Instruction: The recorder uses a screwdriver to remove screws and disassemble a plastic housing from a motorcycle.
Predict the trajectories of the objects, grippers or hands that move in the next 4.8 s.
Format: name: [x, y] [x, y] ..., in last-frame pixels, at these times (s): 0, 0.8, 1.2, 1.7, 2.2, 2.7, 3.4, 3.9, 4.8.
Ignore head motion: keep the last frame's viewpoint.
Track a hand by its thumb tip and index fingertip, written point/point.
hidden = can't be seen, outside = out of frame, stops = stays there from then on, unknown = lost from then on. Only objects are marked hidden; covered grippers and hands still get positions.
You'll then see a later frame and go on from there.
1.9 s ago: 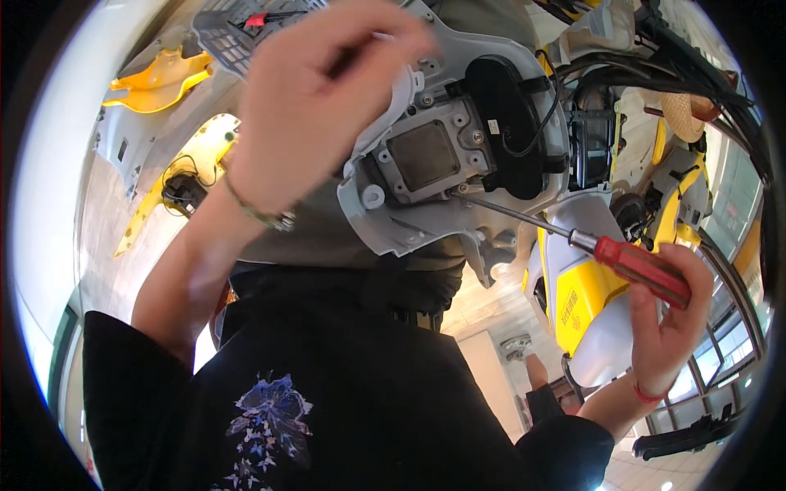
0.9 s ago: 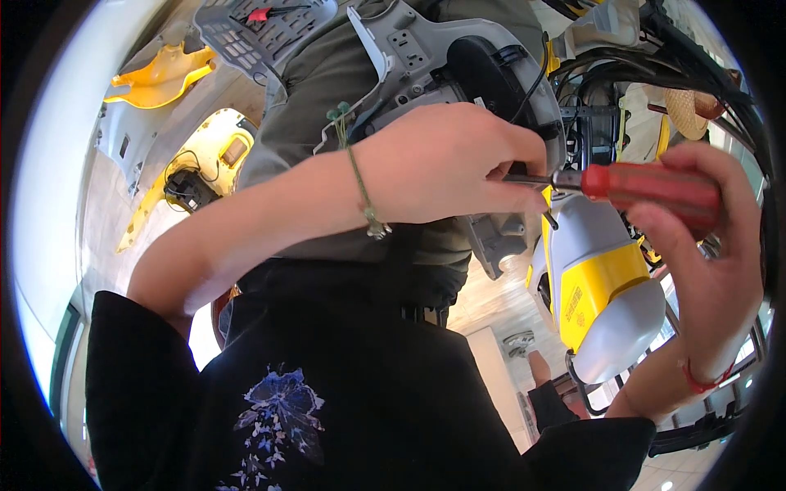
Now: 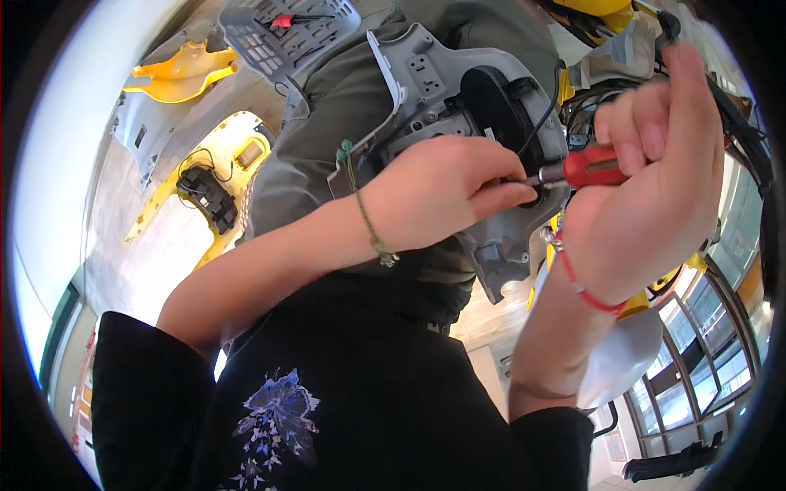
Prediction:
red-handled screwdriver: [575, 169] [560, 218] [566, 237] [565, 241] [582, 264] [585, 244] [582, 274] [578, 303] [572, 355]
gray plastic motorcycle housing: [454, 123] [454, 123] [454, 123] [454, 123] [454, 123] [454, 123] [454, 123] [474, 149] [496, 197]
left hand: [524, 202]/[512, 185] [508, 228]/[509, 212] [510, 239]/[510, 226] [501, 241]/[509, 225] [487, 185]/[489, 193] [487, 186]/[486, 189] [498, 210]/[491, 203] [486, 269]/[465, 251] [438, 322]/[436, 311]
right hand: [700, 86]/[659, 52] [716, 166]/[663, 171] [696, 350]/[671, 227] [667, 327]/[674, 217] [585, 308]/[664, 206] [603, 255]/[647, 219] [600, 296]/[637, 276] [583, 339]/[624, 320] [582, 373]/[604, 359]

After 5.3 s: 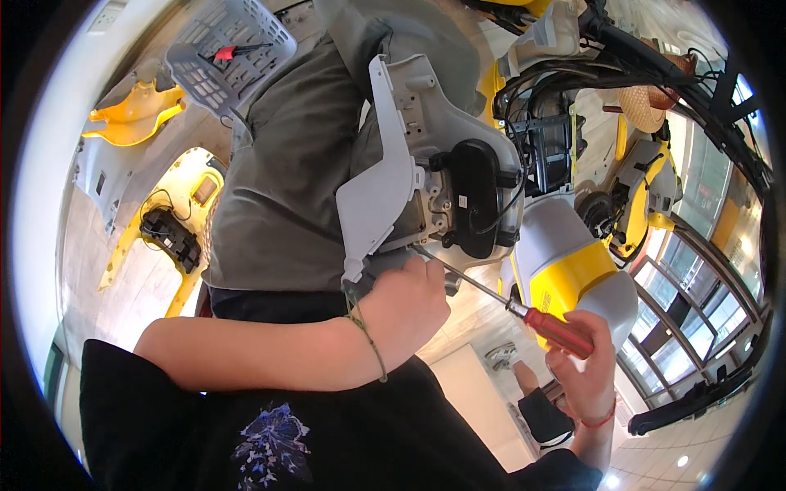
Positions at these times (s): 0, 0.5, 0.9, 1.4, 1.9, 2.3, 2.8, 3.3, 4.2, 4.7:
red-handled screwdriver: [533, 318] [535, 316] [536, 306] [542, 287] [613, 278] [572, 282] [540, 302] [537, 304] [512, 310] [538, 308]
gray plastic motorcycle housing: [424, 187] [436, 184] [437, 187] [437, 184] [438, 185] [438, 185] [438, 185] [438, 185] [435, 205] [432, 200]
left hand: [415, 309]/[410, 302] [409, 304]/[409, 291] [407, 297]/[409, 286] [445, 281]/[443, 270] [436, 216]/[470, 211] [445, 209]/[465, 207] [499, 266]/[501, 273] [508, 231]/[514, 247] [503, 172]/[483, 162] [477, 181]/[466, 170]
right hand: [559, 346]/[568, 326] [572, 325]/[564, 325] [568, 330]/[580, 309] [565, 314]/[578, 285] [656, 306]/[649, 274] [605, 306]/[608, 283] [562, 320]/[569, 302] [552, 325]/[563, 303] [511, 346]/[532, 320] [554, 334]/[568, 309]

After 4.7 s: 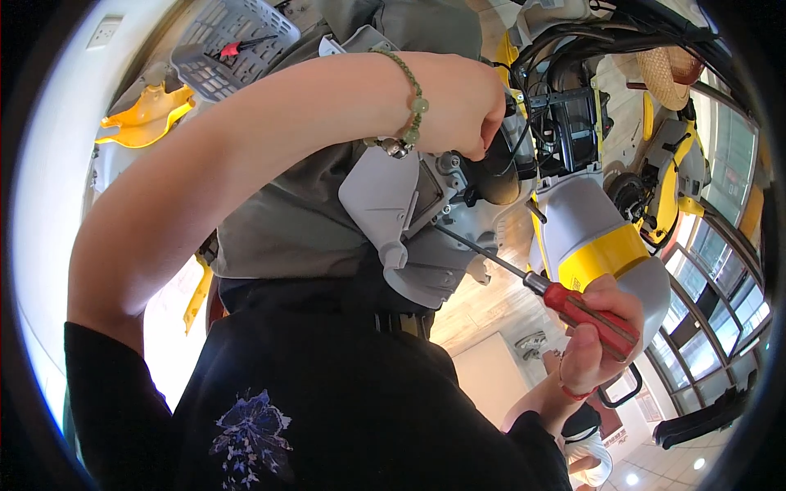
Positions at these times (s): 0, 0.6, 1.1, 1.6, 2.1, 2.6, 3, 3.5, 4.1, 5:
red-handled screwdriver: [555, 296] [582, 271] [581, 272] [586, 269] [588, 270] [584, 272] [586, 270] [583, 271] [591, 284] [625, 268]
gray plastic motorcycle housing: [430, 174] [429, 178] [429, 229] [428, 231] [427, 236] [427, 239] [425, 228] [424, 224] [424, 223] [424, 217]
left hand: [478, 149]/[466, 139] [423, 140]/[432, 133] [443, 173]/[453, 168] [441, 189]/[447, 183] [445, 196]/[450, 192] [438, 198]/[442, 196] [443, 191]/[454, 186] [451, 184]/[461, 180] [447, 183]/[454, 180] [445, 173]/[452, 174]
right hand: [573, 328]/[591, 298] [621, 307]/[624, 272] [616, 310]/[617, 267] [624, 301]/[620, 260] [630, 296]/[621, 259] [623, 297]/[614, 266] [625, 293]/[615, 263] [624, 294]/[613, 262] [628, 312]/[627, 276] [670, 308]/[665, 263]

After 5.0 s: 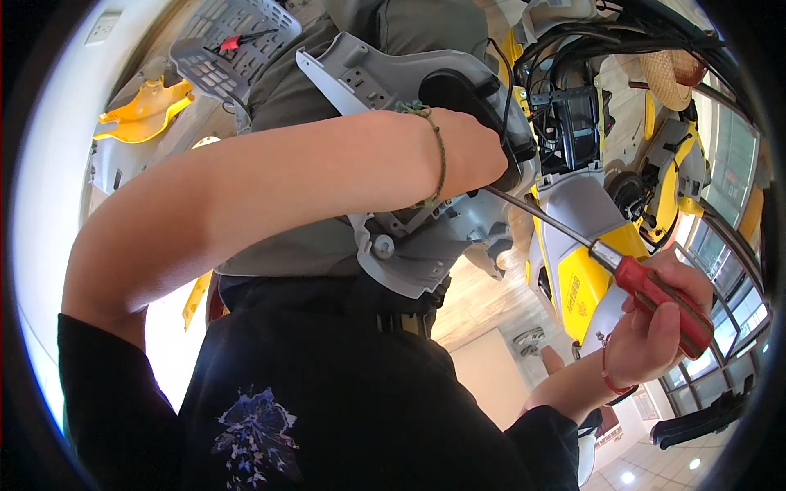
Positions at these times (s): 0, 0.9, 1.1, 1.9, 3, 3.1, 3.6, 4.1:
red-handled screwdriver: [628, 273] [615, 227] [611, 212] [602, 241] [582, 281] [583, 269] [597, 244] [581, 221]
gray plastic motorcycle housing: [427, 215] [430, 215] [427, 213] [423, 212] [421, 214] [421, 218] [438, 226] [454, 265]
left hand: [450, 171]/[456, 173] [453, 168]/[457, 171] [452, 166]/[457, 168] [447, 168]/[454, 170] [444, 173]/[450, 170] [444, 172]/[451, 168] [482, 169]/[480, 159] [522, 217]/[525, 195]
right hand: [670, 314]/[667, 268] [666, 243]/[658, 208] [655, 230]/[663, 182] [665, 278]/[683, 244] [607, 344]/[644, 323] [621, 314]/[653, 292] [625, 267]/[654, 265] [632, 266]/[658, 239]

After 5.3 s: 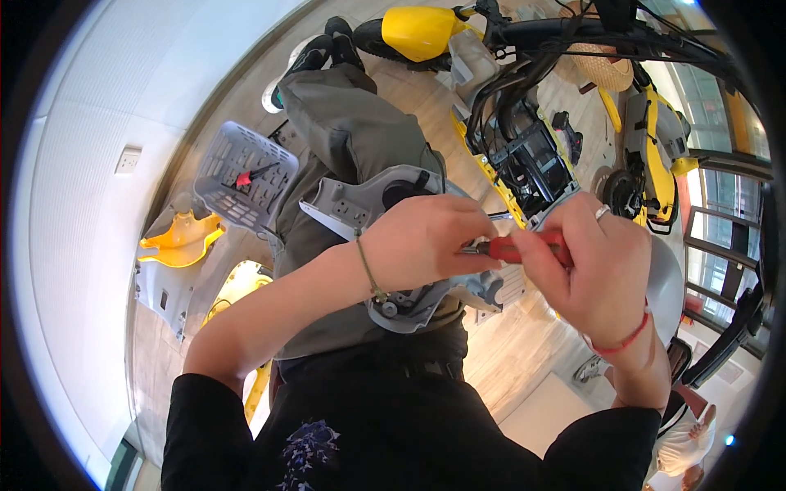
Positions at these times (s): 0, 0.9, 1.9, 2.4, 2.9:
red-handled screwdriver: [497, 248] [499, 239] [490, 233] [490, 235] [479, 243]
left hand: [484, 261]/[479, 242] [486, 261]/[483, 238] [479, 259]/[486, 226] [486, 258]/[486, 226] [373, 187]/[403, 180]
right hand: [545, 245]/[547, 222] [532, 237]/[541, 218] [526, 245]/[532, 213] [515, 246]/[534, 201] [478, 261]/[491, 227]

